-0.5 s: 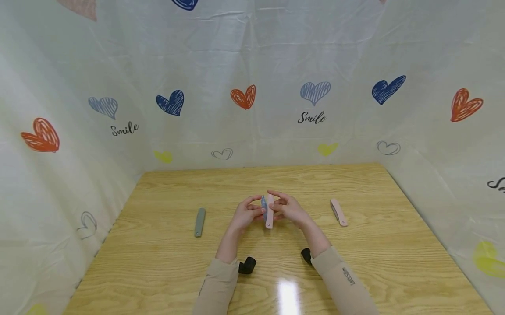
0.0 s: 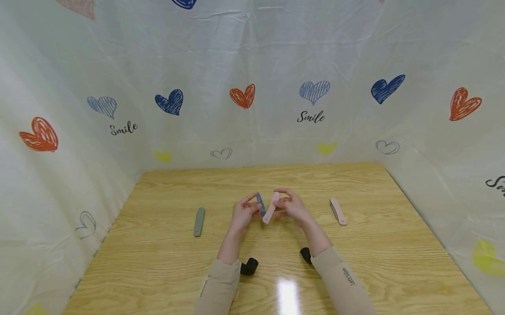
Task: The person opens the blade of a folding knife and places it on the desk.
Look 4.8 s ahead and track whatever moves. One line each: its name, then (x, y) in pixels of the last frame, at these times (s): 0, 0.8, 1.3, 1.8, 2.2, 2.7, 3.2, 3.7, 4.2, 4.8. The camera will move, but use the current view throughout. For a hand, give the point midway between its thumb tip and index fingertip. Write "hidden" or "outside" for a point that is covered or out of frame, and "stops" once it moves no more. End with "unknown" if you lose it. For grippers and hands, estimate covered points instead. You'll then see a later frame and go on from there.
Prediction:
pink folding knife: (269, 213) (270, 207) (271, 202) (271, 199) (270, 199) (272, 196) (268, 190) (270, 191) (273, 194) (272, 199)
left hand: (257, 201) (248, 199) (248, 199) (249, 200) (248, 200) (247, 197) (241, 194) (245, 197) (247, 201) (248, 203)
right hand: (273, 197) (284, 195) (287, 194) (289, 196) (289, 197) (291, 194) (288, 191) (291, 194) (290, 197) (288, 202)

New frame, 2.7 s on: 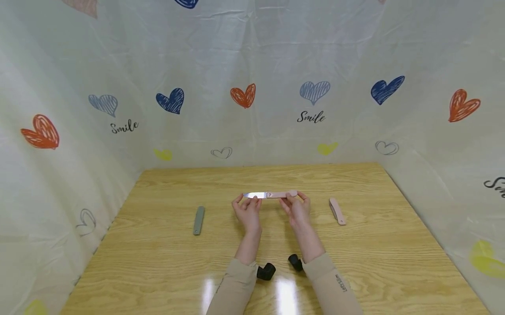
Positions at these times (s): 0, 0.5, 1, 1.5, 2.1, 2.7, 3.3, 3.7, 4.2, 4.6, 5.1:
left hand: (247, 196) (241, 194) (245, 196) (246, 200) (247, 202) (247, 203) (246, 202) (245, 206) (216, 210) (193, 217) (187, 218)
right hand: (291, 194) (288, 191) (290, 194) (290, 197) (288, 202) (288, 202) (288, 201) (277, 199) (242, 207) (220, 212) (206, 217)

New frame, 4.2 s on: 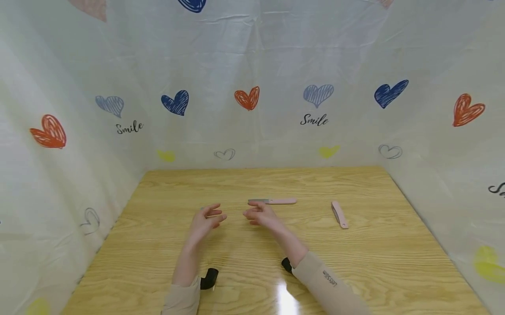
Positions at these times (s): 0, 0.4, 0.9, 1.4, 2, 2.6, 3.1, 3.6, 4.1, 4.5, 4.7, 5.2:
green folding knife: (201, 222) (201, 222) (201, 222) (201, 222) (202, 224) (226, 219) (258, 214) (272, 217) stops
left hand: (219, 212) (196, 217) (190, 219) (190, 219) (193, 223) (218, 216) (252, 207) (267, 209) stops
right hand: (244, 209) (223, 213) (208, 219) (205, 218) (203, 218) (221, 210) (254, 203) (269, 205) stops

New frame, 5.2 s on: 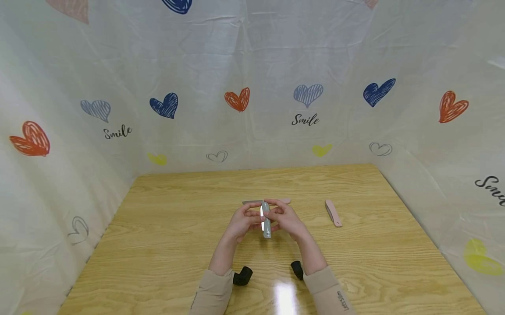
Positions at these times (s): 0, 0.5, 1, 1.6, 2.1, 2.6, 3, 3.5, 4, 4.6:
green folding knife: (266, 220) (268, 220) (268, 220) (270, 221) (270, 219) (269, 215) (267, 212) (266, 209) stops
left hand: (262, 212) (261, 212) (260, 210) (256, 208) (250, 207) (244, 206) (241, 206) (238, 207) stops
right hand: (263, 208) (265, 207) (266, 206) (272, 203) (277, 201) (281, 201) (284, 201) stops

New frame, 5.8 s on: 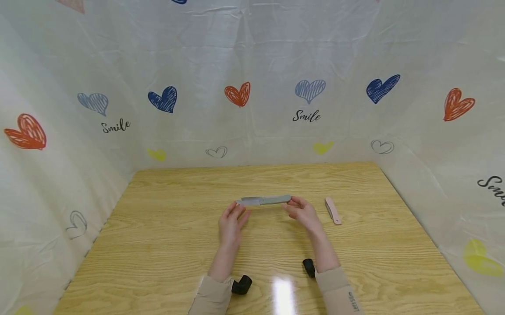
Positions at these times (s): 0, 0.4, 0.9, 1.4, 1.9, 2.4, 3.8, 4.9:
green folding knife: (266, 200) (266, 206) (265, 209) (267, 209) (267, 209) (267, 211) stops
left hand: (236, 206) (236, 212) (239, 215) (240, 216) (241, 216) (241, 216) (254, 208) (311, 207)
right hand: (285, 202) (287, 207) (288, 210) (289, 213) (289, 214) (289, 215) (296, 204) (336, 208)

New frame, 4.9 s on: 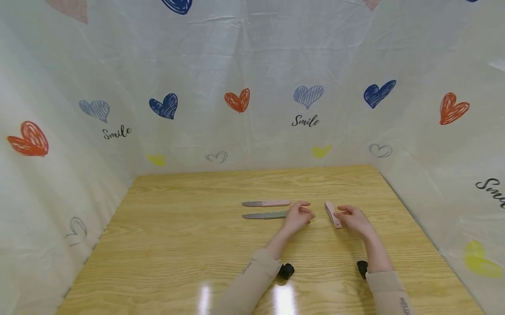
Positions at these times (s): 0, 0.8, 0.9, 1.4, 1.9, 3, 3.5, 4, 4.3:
pink folding knife: (333, 214) (332, 215) (332, 215) (332, 216) (326, 211) (287, 214) (275, 220) stops
left hand: (312, 211) (328, 218) (328, 218) (329, 219) (320, 210) (282, 206) (270, 211) stops
right hand: (336, 212) (337, 215) (337, 215) (338, 217) (329, 211) (285, 204) (272, 209) stops

